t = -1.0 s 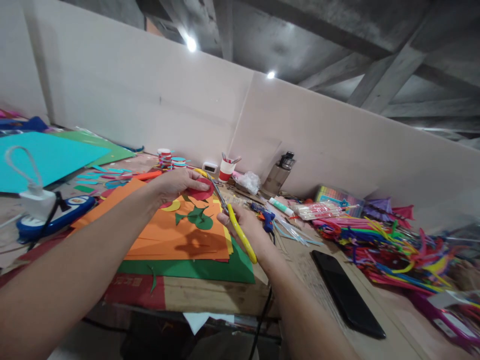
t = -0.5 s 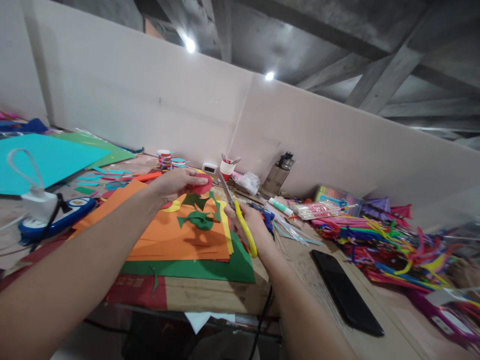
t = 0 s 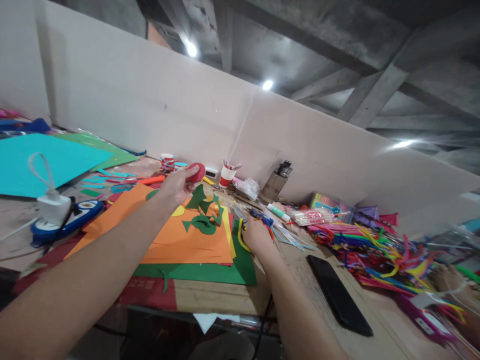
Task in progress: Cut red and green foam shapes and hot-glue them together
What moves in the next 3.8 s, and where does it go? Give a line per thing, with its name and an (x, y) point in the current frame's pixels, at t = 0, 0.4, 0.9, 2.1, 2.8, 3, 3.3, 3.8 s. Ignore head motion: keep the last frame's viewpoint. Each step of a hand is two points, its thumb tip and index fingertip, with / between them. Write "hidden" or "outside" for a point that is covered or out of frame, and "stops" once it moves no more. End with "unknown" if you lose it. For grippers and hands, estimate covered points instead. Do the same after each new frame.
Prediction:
yellow-handled scissors: (241, 228) (251, 225) (251, 225) hidden hidden hidden hidden hidden
red foam circle: (196, 173) (192, 169) (190, 168) (209, 187) (221, 198) (219, 198) (208, 188) (207, 188)
green foam circle: hidden hidden hidden hidden (216, 206) (220, 208) (226, 199) (227, 199)
left hand: (199, 168)/(195, 168) (196, 163)/(192, 164) (195, 161)/(188, 164) (217, 183)/(212, 184) (224, 199)/(220, 199) (221, 195)/(218, 195) (212, 184)/(211, 187) (214, 185)/(211, 189)
right hand: (247, 231)/(246, 224) (198, 199)/(209, 184) unknown

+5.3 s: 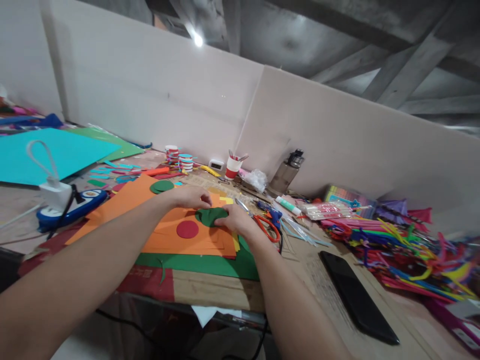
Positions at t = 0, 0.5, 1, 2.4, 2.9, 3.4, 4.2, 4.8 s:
yellow-handled scissors: hidden hidden hidden (246, 207) (228, 219) stops
green foam circle: (217, 214) (225, 192) (226, 188) (197, 169) (203, 174) (206, 179) (208, 181) (214, 185)
green foam circle: (209, 219) (221, 197) (222, 192) (208, 173) (215, 177) (219, 182) (219, 184) (225, 188)
blue hot glue gun: (273, 213) (273, 213) (273, 213) (273, 213) (269, 204) (266, 199) (258, 189) (251, 191)
left hand: (210, 210)/(210, 208) (226, 195)/(225, 198) (230, 189)/(227, 192) (209, 171)/(201, 167) (213, 177)/(207, 173) (217, 181)/(211, 177) (220, 184)/(212, 179) (226, 188)/(222, 185)
right hand: (215, 223)/(220, 218) (223, 196)/(224, 198) (231, 190)/(229, 194) (253, 211)/(255, 205) (266, 205)/(268, 208) unknown

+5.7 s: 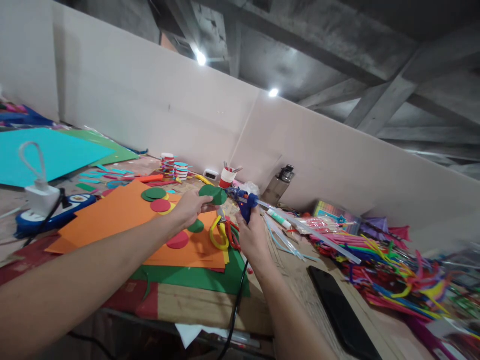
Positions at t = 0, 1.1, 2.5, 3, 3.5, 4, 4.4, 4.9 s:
green foam circle: (219, 197) (214, 189) (218, 195) stops
left hand: (217, 198)/(217, 192) (212, 190)/(209, 185) (215, 198)/(216, 194) (215, 195)/(214, 191) (213, 190)/(211, 188) (213, 192)/(210, 191) stops

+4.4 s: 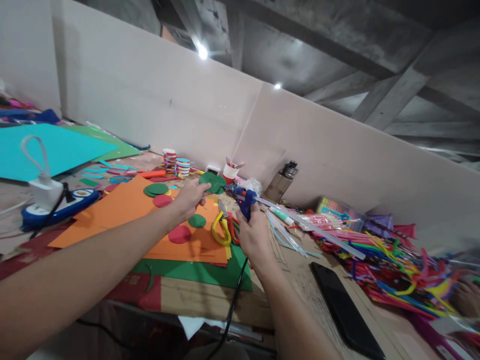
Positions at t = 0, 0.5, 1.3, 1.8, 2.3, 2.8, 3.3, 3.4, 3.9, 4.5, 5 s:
green foam circle: (209, 181) (210, 183) (206, 178) (212, 186) (207, 180) (213, 186) (207, 180) (205, 180) (205, 182) (213, 190) (221, 195)
green foam circle: (217, 185) (219, 188) (215, 182) (221, 191) (217, 183) (221, 189) (216, 186) (214, 186) (214, 186) (221, 196) (228, 203)
blue hot glue gun: (245, 198) (246, 198) (243, 198) (247, 197) (241, 199) (240, 199) (239, 199) (241, 199) (260, 200) (254, 219) (268, 224)
left hand: (215, 186)/(211, 185) (217, 188)/(212, 188) (212, 183)/(208, 181) (217, 191)/(212, 191) (212, 184)/(206, 183) (215, 190)/(212, 189) (211, 185)/(204, 184) (210, 184)/(203, 184) (208, 185)/(203, 184) (217, 193)/(211, 191) (224, 197)/(222, 195)
right hand: (237, 209)/(238, 199) (238, 208)/(238, 198) (237, 209)/(237, 199) (238, 208)/(239, 200) (233, 209)/(233, 198) (232, 209)/(232, 199) (232, 209)/(232, 199) (233, 209)/(234, 199) (251, 205)/(252, 203) (253, 215)/(256, 220) (236, 211)/(236, 214)

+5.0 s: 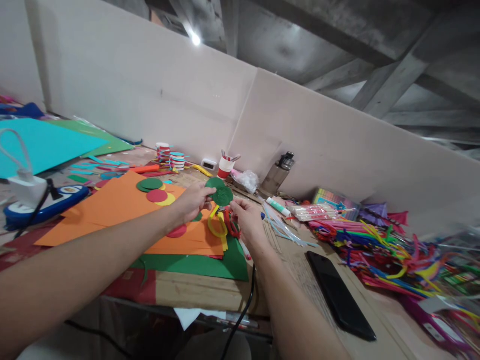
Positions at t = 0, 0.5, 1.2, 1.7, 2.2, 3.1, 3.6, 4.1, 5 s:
green foam circle: (216, 188) (228, 196) (229, 195) (229, 195) (231, 197) (232, 196) (232, 195) (230, 196) (232, 200)
green foam circle: (223, 196) (230, 201) (230, 199) (230, 198) (231, 199) (232, 199) (232, 198) (228, 200) (232, 202)
left hand: (219, 190)/(217, 188) (223, 197)/(242, 188) (227, 205)/(241, 194) (228, 204)/(238, 185) (226, 197)/(234, 184) (225, 199)/(230, 198) (223, 200)/(231, 198) (224, 191)/(225, 196) (228, 195)/(225, 179)
right hand: (231, 203)/(232, 207) (235, 205)/(237, 208) (233, 197)/(233, 200) (240, 192)/(233, 199) (233, 197)/(235, 204) (231, 200)/(237, 204) (232, 200)/(238, 205) (231, 201)/(237, 206) (235, 199)/(237, 202)

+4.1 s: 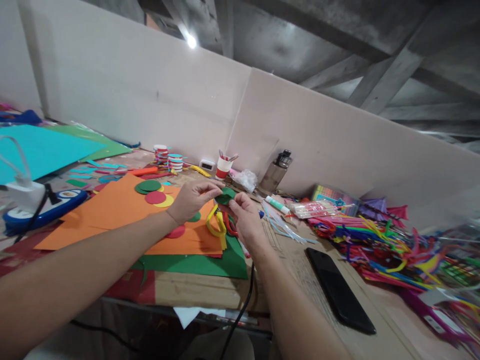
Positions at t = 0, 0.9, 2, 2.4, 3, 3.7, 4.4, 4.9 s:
green foam circle: (227, 195) (229, 199) (226, 202) (228, 201) (224, 201) (224, 197) (230, 200) (231, 206)
left hand: (221, 190)/(222, 195) (225, 194)/(221, 179) (226, 201)/(229, 185) (231, 203)/(227, 187) (224, 199)/(224, 187) (224, 196)/(220, 182) (230, 201)/(226, 190) (228, 201)/(221, 196)
right hand: (228, 199)/(234, 204) (232, 198)/(234, 201) (227, 202)/(225, 201) (228, 201)/(233, 200) (228, 202)/(227, 199) (232, 196)/(229, 190) (230, 200)/(234, 204) (227, 199)/(231, 204)

